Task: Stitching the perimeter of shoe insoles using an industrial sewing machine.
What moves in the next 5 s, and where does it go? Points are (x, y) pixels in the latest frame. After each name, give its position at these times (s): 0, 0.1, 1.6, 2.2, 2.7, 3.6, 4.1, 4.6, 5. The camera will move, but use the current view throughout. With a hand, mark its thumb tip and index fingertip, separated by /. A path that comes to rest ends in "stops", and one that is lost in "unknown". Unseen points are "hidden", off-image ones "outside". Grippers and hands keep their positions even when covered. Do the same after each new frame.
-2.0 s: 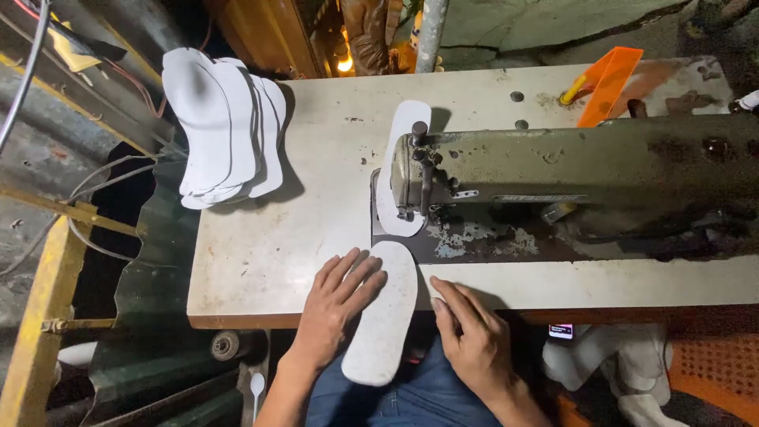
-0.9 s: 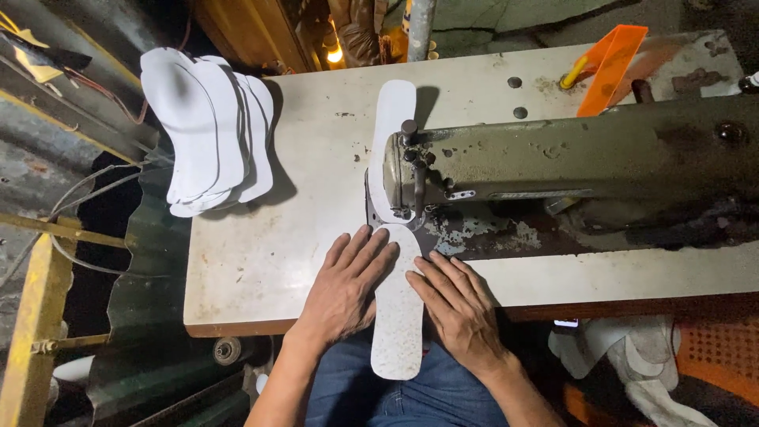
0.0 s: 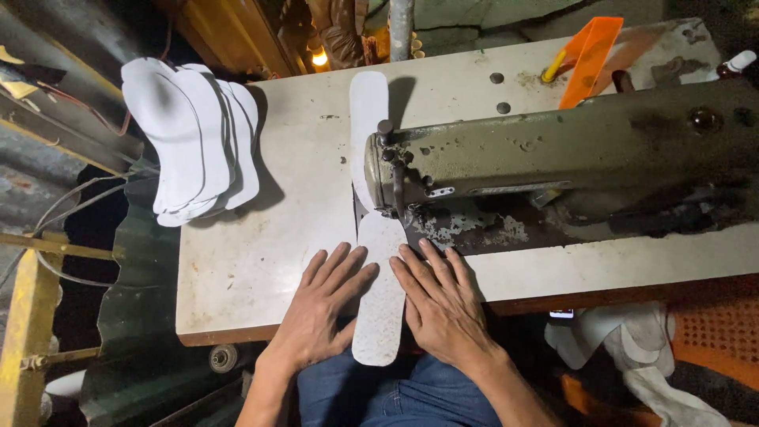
white shoe insole: (364, 142) (364, 142) (363, 132) (312, 132) (182, 135) stops
speckled white shoe insole: (381, 288) (380, 285) (363, 264) (358, 259) (367, 256) (372, 254) (374, 249) (375, 246) (376, 242)
left hand: (370, 314)/(378, 264) (364, 307)/(376, 263) (359, 189)/(361, 174) (292, 201)/(299, 174) (211, 203)/(179, 177) (369, 329)/(363, 285) (374, 325)/(365, 284) (381, 321)/(370, 275) (389, 317)/(375, 267)
right hand: (409, 295)/(391, 258) (407, 297)/(391, 256) (398, 286)/(390, 251) (396, 285)/(384, 254) (400, 288)/(389, 256) (400, 285)/(393, 249) (399, 287)/(395, 248) (401, 285)/(395, 248) (405, 282)/(399, 247)

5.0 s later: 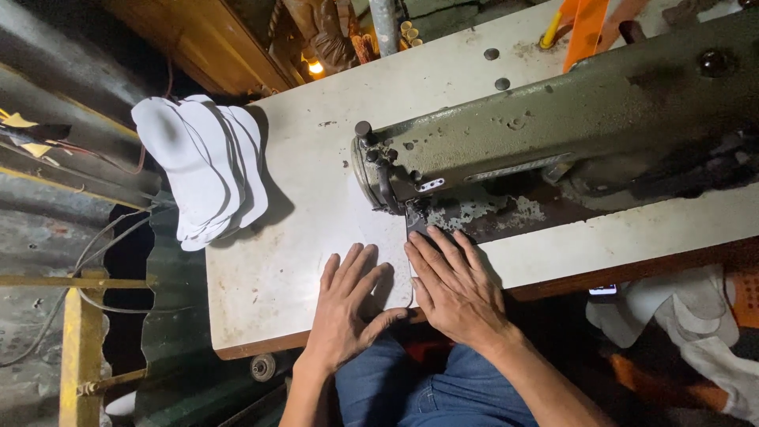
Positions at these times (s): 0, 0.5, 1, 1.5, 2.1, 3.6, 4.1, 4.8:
speckled white shoe insole: (383, 241) (382, 235) (383, 230) (382, 226) (381, 220) (378, 200) (378, 194) (374, 187)
left hand: (405, 314)/(385, 266) (414, 307)/(392, 259) (410, 301)/(390, 254) (414, 292)/(392, 246) (411, 283)/(387, 238) (406, 262)/(375, 212) (399, 256)/(373, 200) (399, 247)/(376, 194)
right hand: (417, 278)/(406, 244) (419, 274)/(410, 240) (419, 273)/(409, 239) (417, 271)/(408, 239) (415, 272)/(407, 240) (414, 259)/(408, 236) stops

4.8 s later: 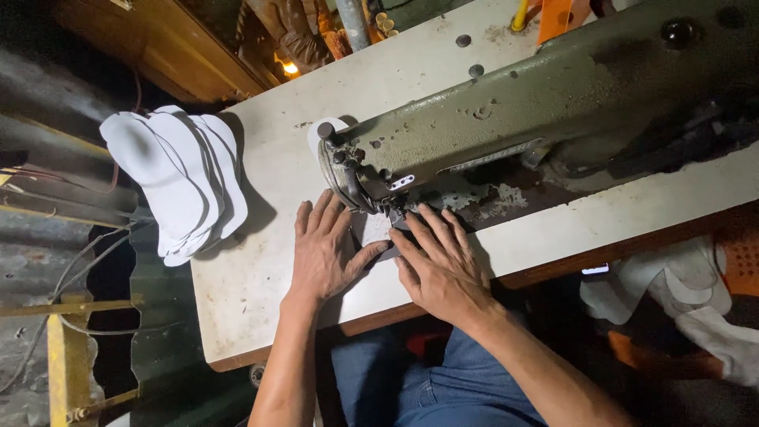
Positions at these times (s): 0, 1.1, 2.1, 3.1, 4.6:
speckled white shoe insole: (353, 189) (345, 180) (328, 187) (317, 214) (362, 283)
left hand: (385, 247)/(358, 195) (382, 236)/(357, 186) (378, 233)/(348, 199) (372, 235)/(339, 215) (368, 366)/(354, 334)

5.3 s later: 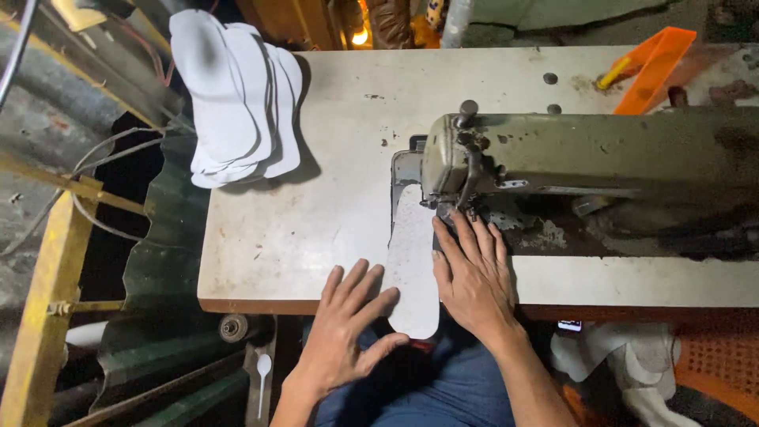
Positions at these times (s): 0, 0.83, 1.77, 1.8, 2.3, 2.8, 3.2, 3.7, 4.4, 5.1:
speckled white shoe insole: (412, 261) (420, 254) (417, 247) (418, 246) (433, 245) (418, 242) (419, 239) (421, 233) (425, 229) (423, 225)
left hand: (406, 339)/(397, 292) (421, 332)/(410, 286) (418, 304)/(399, 283) (416, 303)/(397, 284) unknown
right hand: (437, 256)/(436, 218) (441, 254)/(437, 219) (449, 260)/(445, 220) (449, 259)/(446, 220) (454, 259)/(452, 224) (449, 259)/(447, 224) (445, 257)/(446, 221) (443, 255)/(443, 221) (445, 253)/(449, 221) (443, 253)/(453, 220)

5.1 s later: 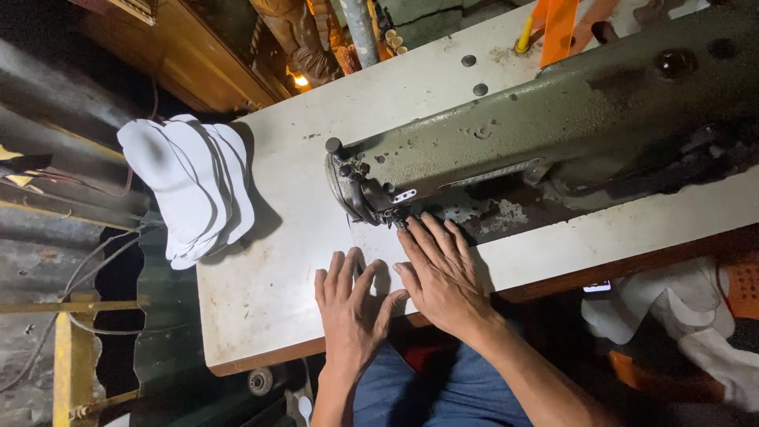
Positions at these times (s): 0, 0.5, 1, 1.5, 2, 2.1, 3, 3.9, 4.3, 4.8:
speckled white shoe insole: (375, 243) (372, 237) (375, 230) (376, 215) (374, 206) (374, 204) (369, 200) (360, 202) (363, 194) (360, 200)
left hand: (401, 293)/(379, 263) (389, 290)/(373, 257) (381, 286)/(367, 249) (385, 281)/(364, 227) (384, 278)/(363, 226) (384, 276)/(363, 225) (383, 267)/(362, 218) (386, 258)/(356, 215) (388, 258)/(356, 218) (382, 254)/(355, 217)

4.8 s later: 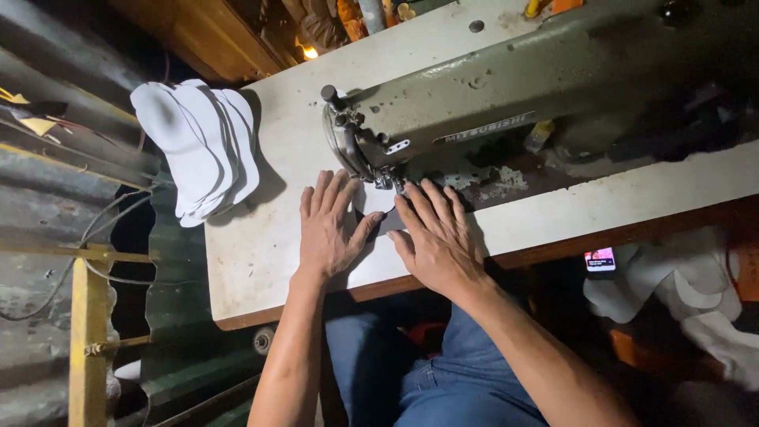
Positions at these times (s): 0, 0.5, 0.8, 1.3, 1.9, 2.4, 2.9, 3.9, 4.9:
speckled white shoe insole: (362, 161) (355, 150) (351, 150) (346, 151) (334, 164) (325, 187) (331, 212) (351, 235) (374, 237)
left hand: (383, 216)/(357, 180) (381, 212)/(362, 182) (382, 208)/(362, 168) (381, 209)/(358, 167) (375, 211)/(353, 179) (371, 223)/(347, 199) (361, 235)/(341, 213) (327, 295)/(314, 274) (364, 310)/(361, 292)

